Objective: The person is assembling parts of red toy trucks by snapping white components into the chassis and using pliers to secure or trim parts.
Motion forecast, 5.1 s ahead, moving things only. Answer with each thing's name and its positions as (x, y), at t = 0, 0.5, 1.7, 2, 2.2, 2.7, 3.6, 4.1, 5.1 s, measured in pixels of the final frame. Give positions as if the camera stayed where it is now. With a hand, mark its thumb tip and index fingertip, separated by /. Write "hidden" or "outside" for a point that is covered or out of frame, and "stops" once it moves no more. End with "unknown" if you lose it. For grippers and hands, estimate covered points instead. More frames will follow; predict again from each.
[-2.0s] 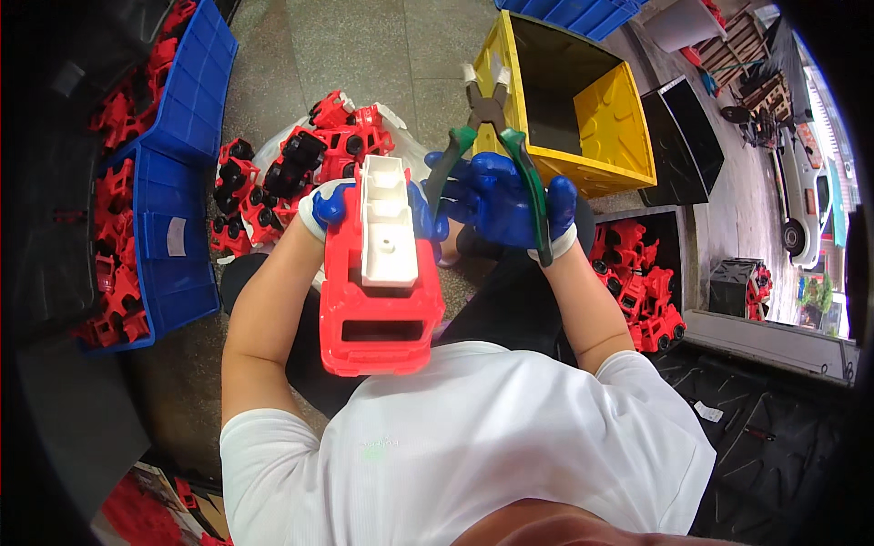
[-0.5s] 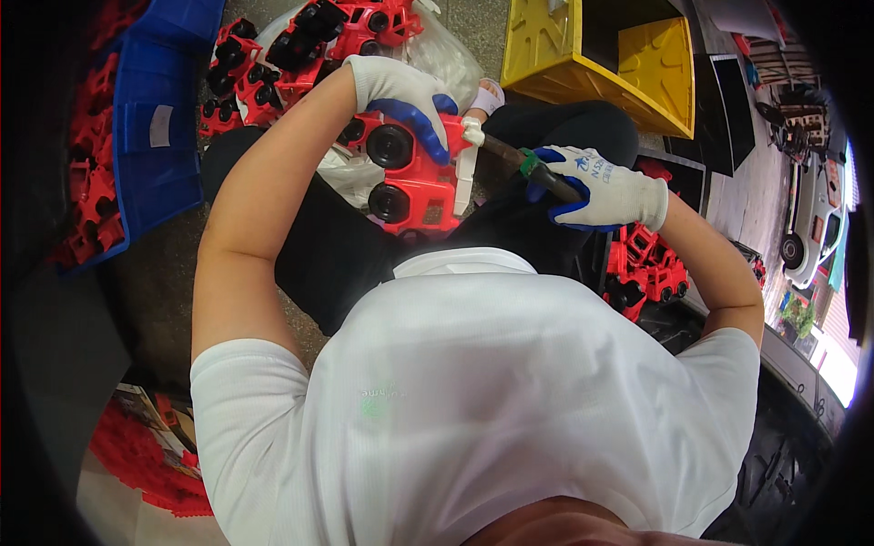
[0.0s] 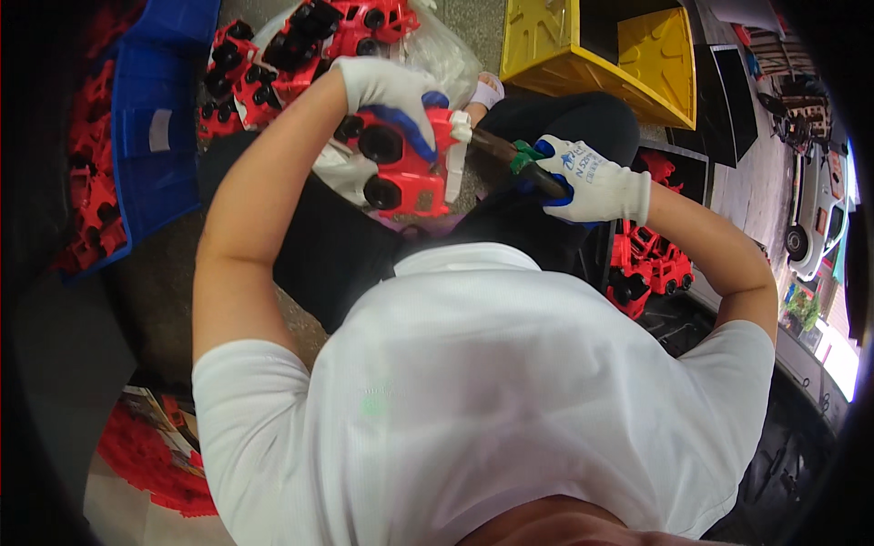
green-handled pliers: (518, 154) (557, 125) (597, 67) (621, 65) (522, 41) (514, 49) (487, 163) (484, 202) (529, 180)
red toy truck with white ladder: (407, 161) (462, 16) (613, 24) hidden hidden hidden hidden hidden hidden
red toy truck with white ladder: hidden hidden (298, 41) (381, 20) (348, 34) (386, 66) (378, 191) (397, 227) (447, 66)
left hand: (422, 145)/(432, 110) (437, 57)/(469, 12) (249, 27)/(267, 33) (367, 22)/(360, 23) (334, 57)/(297, 42) (398, 64)/(374, 35) (380, 170)/(405, 142) (404, 213)/(419, 181) (397, 104)/(463, 91)
right hand: (558, 202)/(532, 169) (575, 199)/(533, 164) (625, 46)/(606, 33) (633, 78)/(605, 62) (526, 75)/(500, 70) (520, 79)/(498, 76) (533, 211)/(509, 162) (517, 247)/(503, 211) (556, 248)/(520, 227)

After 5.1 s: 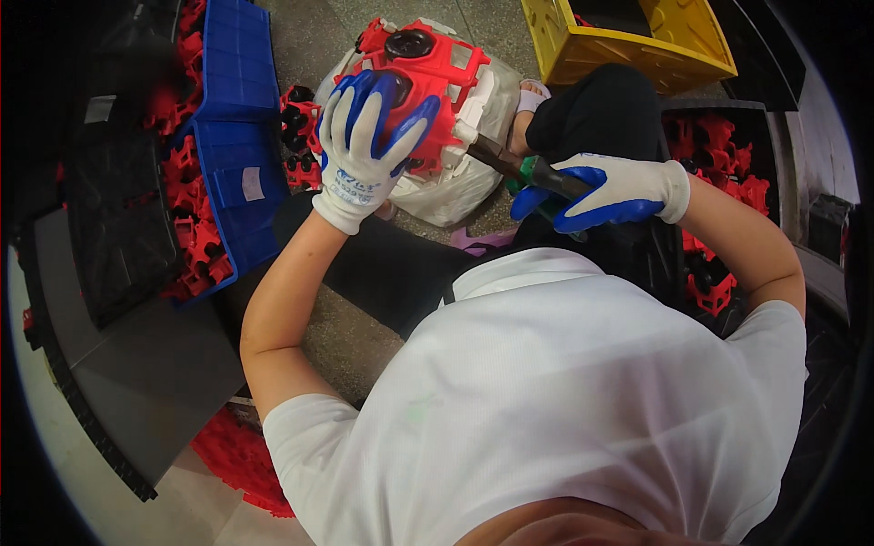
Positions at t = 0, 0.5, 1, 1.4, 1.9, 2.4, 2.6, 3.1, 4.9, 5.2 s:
green-handled pliers: (520, 168) (498, 163) (572, 18) outside (505, 64) (478, 118) (484, 142) (495, 179) (585, 29) (567, 19)
red toy truck with white ladder: (421, 93) (419, 86) outside outside outside hidden hidden hidden hidden hidden
red toy truck with white ladder: (385, 121) (385, 121) (385, 121) (385, 121) (425, 104) (414, 176) (413, 202) (431, 225) outside (586, 10)
red toy truck with white ladder: (415, 138) (415, 138) (415, 138) (415, 138) (415, 138) (415, 138) (415, 138) (415, 138) (415, 138) (435, 131)
left hand: (398, 135)/(434, 110) (396, 119)/(432, 99) (352, 72)/(306, 49) (367, 156)/(366, 148) (419, 111)/(408, 100) (411, 150)/(411, 118) (408, 181)/(419, 146) (426, 211)/(448, 176) (390, 118)/(367, 93) (446, 140)/(428, 98)
right hand: (560, 229)/(530, 216) (528, 220)/(497, 209) (575, 29)/(554, 30) (575, 21)/(554, 7) (515, 100)/(497, 97) (514, 139)/(492, 123) (534, 176)/(503, 139) (536, 213)/(519, 188) (573, 49)/(558, 31) (577, 27)/(554, 18)

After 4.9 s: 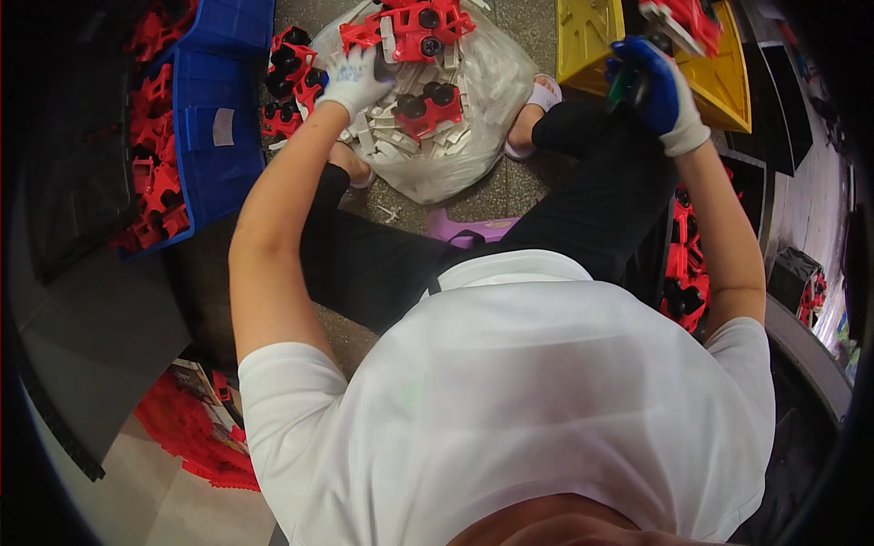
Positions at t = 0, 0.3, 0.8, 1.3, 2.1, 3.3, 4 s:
green-handled pliers: (647, 57) (633, 41) (522, 86) (520, 122) (582, 89) (553, 129) (530, 137)
red toy truck with white ladder: (680, 23) (637, 34) stops
red toy truck with white ladder: (427, 111) (439, 106) (418, 114) (434, 93) (463, 59) (450, 46) (461, 44)
left hand: (401, 81)/(382, 49) (447, 116)/(439, 69) (419, 111)/(416, 103) (425, 96)/(426, 87) (371, 46)/(430, 61) (406, 56)/(412, 22) (417, 46)/(436, 27)
right hand: (628, 71)/(619, 49) (641, 53)/(620, 36) (529, 120)/(517, 116) (530, 169)/(526, 148) (616, 129)/(602, 99) (586, 189)/(559, 143) (554, 193)/(540, 151)

